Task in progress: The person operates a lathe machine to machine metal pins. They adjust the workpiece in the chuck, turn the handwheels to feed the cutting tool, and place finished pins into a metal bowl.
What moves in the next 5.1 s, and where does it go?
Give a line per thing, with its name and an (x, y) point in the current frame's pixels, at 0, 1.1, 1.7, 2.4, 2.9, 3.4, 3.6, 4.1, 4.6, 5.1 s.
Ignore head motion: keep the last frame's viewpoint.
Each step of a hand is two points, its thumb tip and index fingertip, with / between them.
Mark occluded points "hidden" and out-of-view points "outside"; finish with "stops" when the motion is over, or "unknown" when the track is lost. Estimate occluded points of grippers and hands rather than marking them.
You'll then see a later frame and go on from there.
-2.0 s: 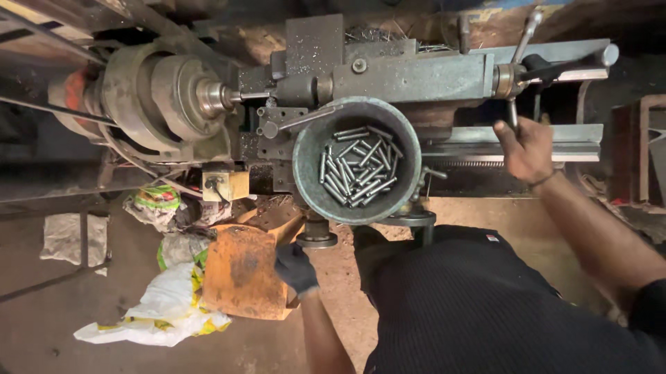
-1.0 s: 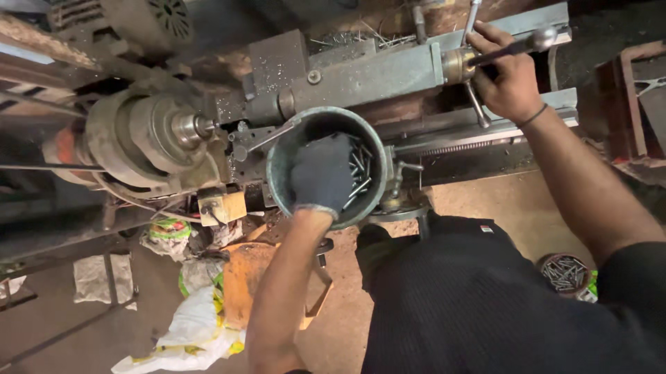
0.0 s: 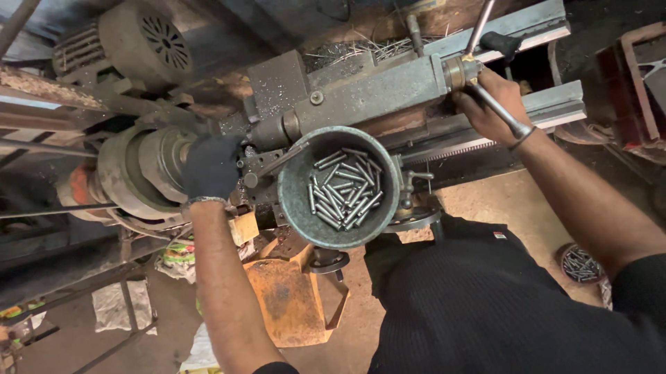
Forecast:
small round cross-slide handwheel: (328, 263) (331, 263) (333, 262) (332, 264) (331, 263) (341, 268) stops
left hand: (234, 152)/(242, 138) (313, 260)/(326, 253) (329, 264)/(324, 251) (312, 256)/(310, 252) (324, 258)/(316, 255) (320, 248)/(304, 246) (363, 180)/(366, 161) (384, 182)/(383, 177) (316, 188)/(311, 178) (207, 210)/(201, 192)
right hand: (457, 95)/(458, 85) (490, 102)/(483, 128) (488, 102)/(480, 128) (480, 111)/(482, 132) (467, 100)/(477, 111) (526, 7)/outside (482, 68)/(473, 45) (496, 71)/(471, 52) (477, 77)/(474, 55) (474, 79)/(473, 59)

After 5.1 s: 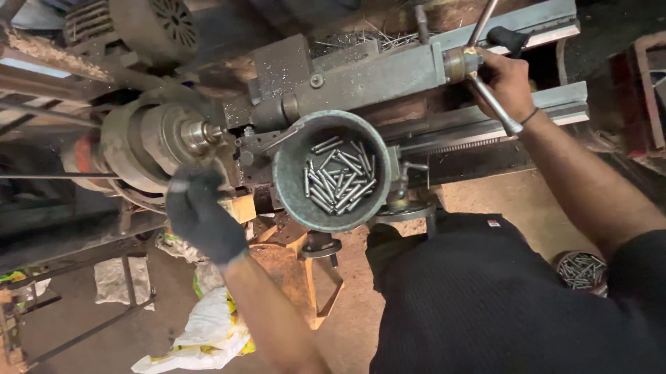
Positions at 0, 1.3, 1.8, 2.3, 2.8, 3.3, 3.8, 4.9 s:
left hand: (198, 180)/(193, 163) (234, 193)/(230, 186) (319, 248)/(331, 252) (310, 254)/(308, 235) (342, 240)/(296, 246) (316, 252)/(322, 249) (281, 250)/(275, 248) (326, 158)/(324, 154)
right hand: (465, 73)/(465, 53) (472, 92)/(466, 118) (479, 90)/(478, 120) (480, 90)/(476, 120) (480, 90)/(476, 118) (476, 98)/(483, 114) outside (475, 89)/(483, 75)

